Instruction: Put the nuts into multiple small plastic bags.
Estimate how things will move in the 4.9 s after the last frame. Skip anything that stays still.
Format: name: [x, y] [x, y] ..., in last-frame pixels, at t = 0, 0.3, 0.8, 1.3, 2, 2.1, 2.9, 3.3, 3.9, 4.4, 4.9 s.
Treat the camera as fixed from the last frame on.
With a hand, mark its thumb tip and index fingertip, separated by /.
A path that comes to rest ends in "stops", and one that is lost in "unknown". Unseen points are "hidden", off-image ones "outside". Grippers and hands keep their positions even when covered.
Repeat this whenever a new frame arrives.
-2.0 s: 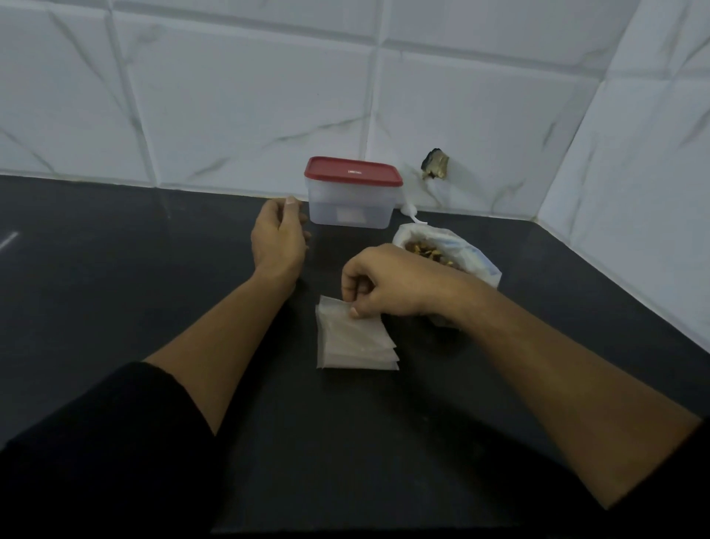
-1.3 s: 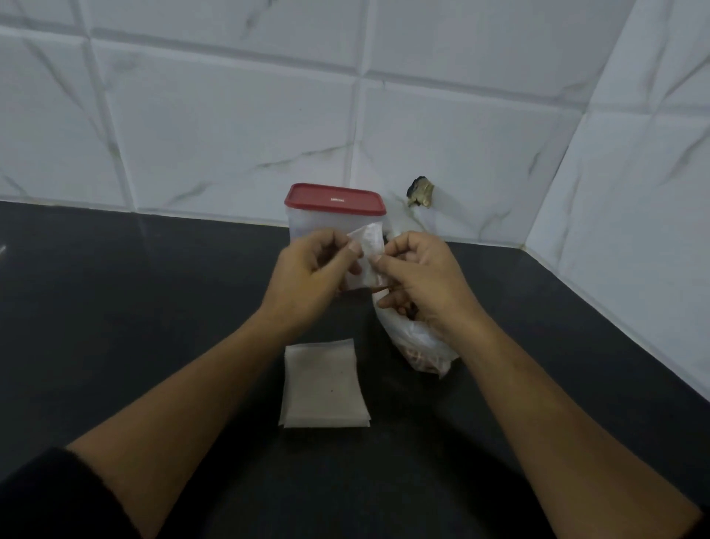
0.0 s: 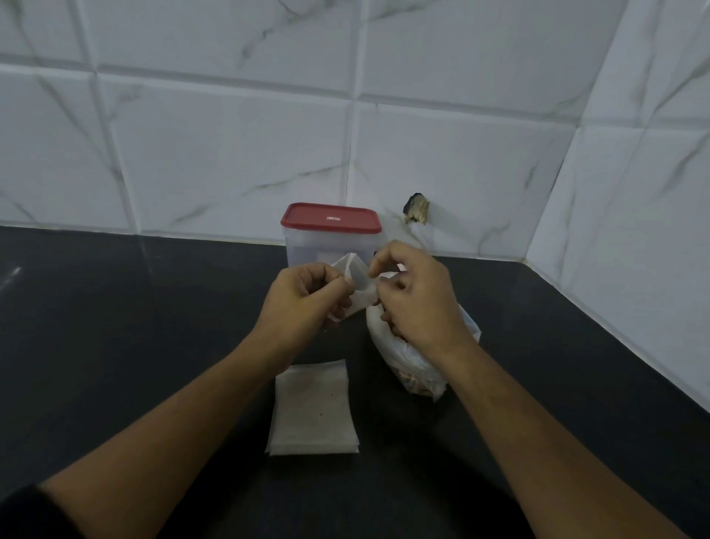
small clear zip bag: [355, 284] [359, 282] [348, 289] [345, 305] [341, 275] [339, 274] [341, 281] [351, 284] [353, 284] [339, 288] [342, 291]
white plastic measuring spoon: [394, 257] [394, 257] [394, 257] [394, 257] [394, 257] [394, 257] [417, 243] [433, 271] [429, 285] [398, 288] [405, 295]
left hand: [348, 282]/[348, 297] [352, 284]/[353, 283] [356, 315]/[343, 259] [380, 318]/[367, 279] [374, 268]/[358, 252] [369, 263]/[356, 251] [373, 275]/[358, 265] [385, 284]/[367, 265] [369, 302]/[365, 268] [364, 291]/[358, 275] [368, 299]/[362, 281]
right hand: [383, 279]/[366, 277] [371, 284]/[358, 281] [372, 294]/[351, 278] [347, 299]/[338, 289] [418, 249]/[417, 255] [419, 257]/[417, 259] [436, 232]/[426, 239] [449, 256]/[445, 264] [433, 284]/[435, 286] [402, 289]/[394, 289] [409, 297]/[400, 296]

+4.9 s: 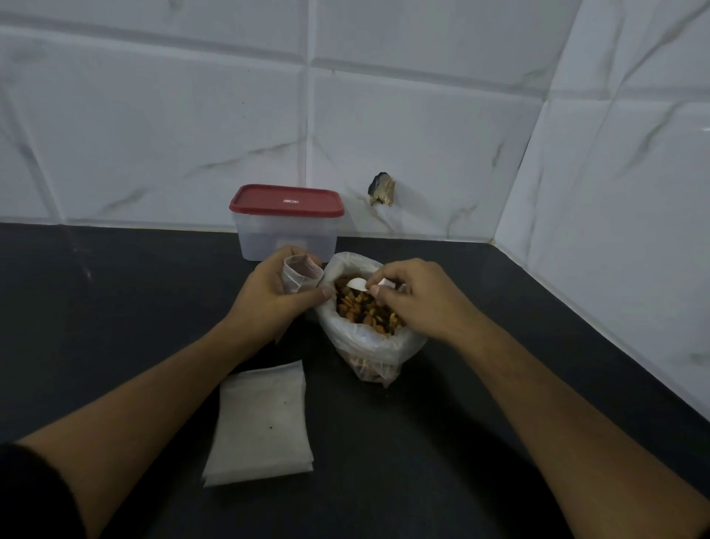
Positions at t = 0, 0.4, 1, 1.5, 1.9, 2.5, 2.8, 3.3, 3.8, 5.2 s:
white plastic measuring spoon: [368, 284] [370, 290] [362, 289] [379, 288] [387, 286] [360, 258] [329, 281] [324, 270] [375, 254] [369, 297]
left hand: [328, 291]/[321, 271] [330, 292]/[322, 268] [330, 297]/[323, 269] [334, 290]/[323, 267] [334, 288]/[324, 266] [338, 296]/[331, 268] [339, 295]/[330, 275] [339, 287]/[327, 270] [334, 297]/[323, 270] [328, 309]/[323, 278]
right hand: [373, 287]/[363, 286] [375, 277]/[369, 286] [371, 279]/[362, 287] [403, 283]/[384, 285] [414, 280]/[395, 281] [390, 257]/[372, 258] [346, 274]/[332, 276] [345, 274]/[330, 272] [400, 251]/[384, 252] [384, 286]/[368, 293]

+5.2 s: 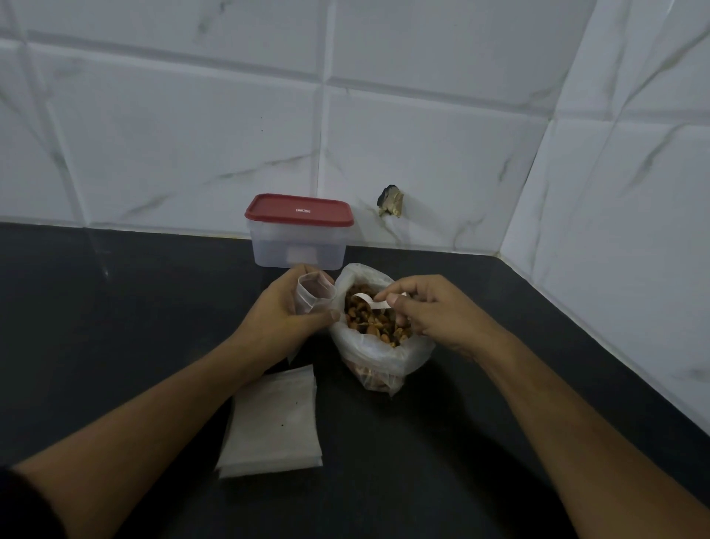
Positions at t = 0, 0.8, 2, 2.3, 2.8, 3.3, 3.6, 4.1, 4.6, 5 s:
white plastic measuring spoon: [376, 303] [387, 301] [334, 293] [359, 270] [396, 300] [391, 294] [378, 289] [383, 290] [381, 298] [384, 298]
right hand: [390, 293]/[375, 300] [415, 295]/[395, 298] [359, 290]/[341, 288] [386, 269]/[371, 266] [413, 293]/[402, 296] [398, 291]/[387, 289] [395, 284]/[380, 282] [397, 278]/[386, 286] [386, 286]/[381, 293] [389, 282]/[385, 291]

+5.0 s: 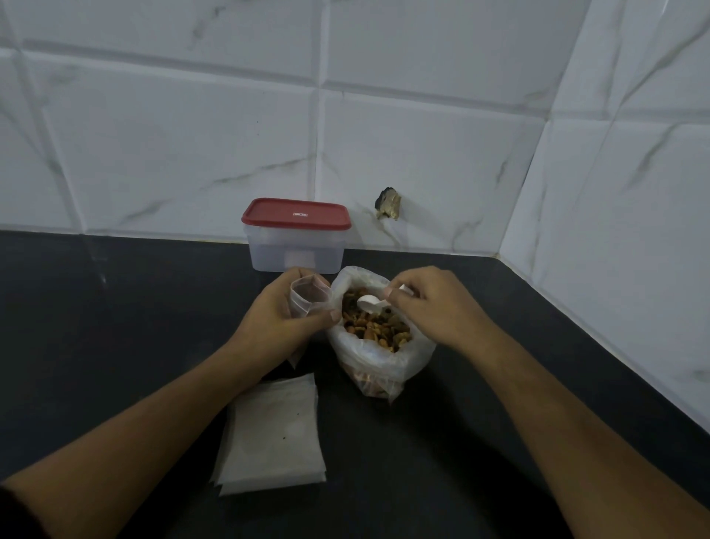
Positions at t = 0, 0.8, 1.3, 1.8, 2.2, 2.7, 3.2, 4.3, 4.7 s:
white plastic measuring spoon: [382, 302] [374, 315] [382, 308] [381, 309] [386, 301] [378, 274] [331, 300] [373, 308] [384, 313]
right hand: [386, 286]/[383, 295] [392, 313]/[379, 309] [390, 289]/[394, 313] [405, 300]/[387, 306] [418, 298]/[398, 300] [410, 274]/[391, 273] [356, 296]/[339, 292] [392, 310]/[377, 307] [396, 310]/[381, 310]

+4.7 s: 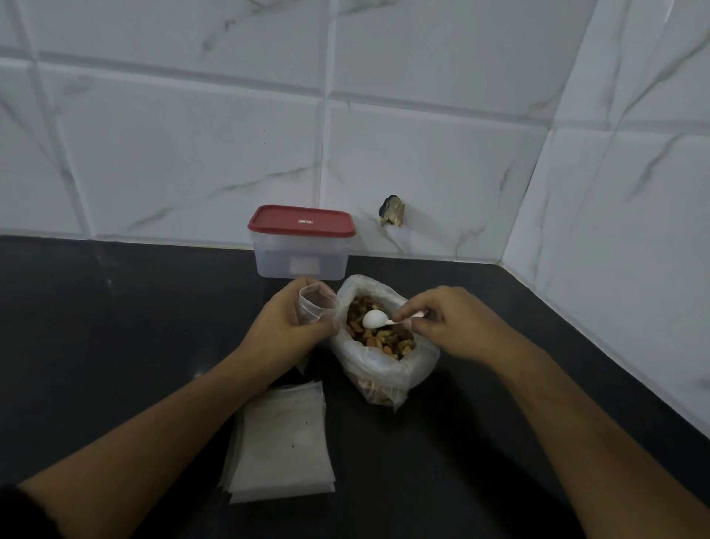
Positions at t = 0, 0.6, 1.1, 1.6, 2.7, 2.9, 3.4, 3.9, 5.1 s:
small clear zip bag: [314, 311] [314, 311] [316, 312] [313, 315] [310, 323] [308, 325] [284, 317] [252, 334] [276, 312]
white plastic measuring spoon: [389, 320] [385, 316] [375, 280] [335, 304] [396, 320] [393, 324] [406, 325] [420, 325] [420, 325]
left hand: [338, 323]/[337, 301] [340, 320]/[337, 299] [346, 318]/[338, 297] [346, 319]/[337, 301] [304, 277]/[330, 290] [301, 289]/[323, 297] [263, 278]/[272, 285] [213, 243]/[233, 254] [240, 259]/[261, 271]
right hand: [400, 317]/[386, 317] [409, 306]/[391, 313] [404, 281]/[385, 281] [358, 308]/[340, 302] [407, 318]/[396, 318] [400, 314]/[398, 315] [290, 295]/[297, 272] [270, 320]/[264, 318] [293, 299]/[289, 298]

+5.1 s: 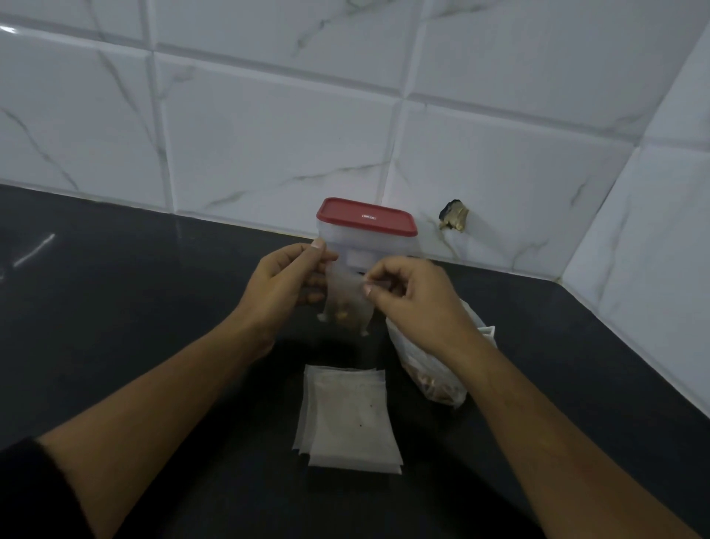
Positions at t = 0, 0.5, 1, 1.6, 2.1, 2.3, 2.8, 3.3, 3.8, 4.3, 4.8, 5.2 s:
small clear zip bag: [347, 299] [354, 292] [356, 281] [356, 279] [353, 282] [355, 282] [352, 286] [362, 280] [376, 283] [371, 278] [354, 271] [343, 281]
left hand: [321, 245]/[335, 259] [339, 279]/[342, 274] [333, 258]/[339, 259] [331, 255]/[333, 257] [339, 258]/[341, 259] [346, 262]/[350, 259] [350, 265]/[353, 264] [340, 259]/[338, 261] [349, 259]/[351, 260] [344, 254]/[339, 258] [332, 245]/[340, 249] [342, 260]/[340, 262]
right hand: [364, 289]/[361, 287] [372, 283]/[369, 276] [385, 262]/[383, 260] [383, 260]/[380, 258] [374, 261]/[370, 260] [377, 261]/[371, 261] [364, 267]/[360, 263] [378, 261]/[376, 259] [359, 262]/[361, 252] [375, 259]/[381, 253] [382, 252]/[380, 250] [368, 263]/[367, 259]

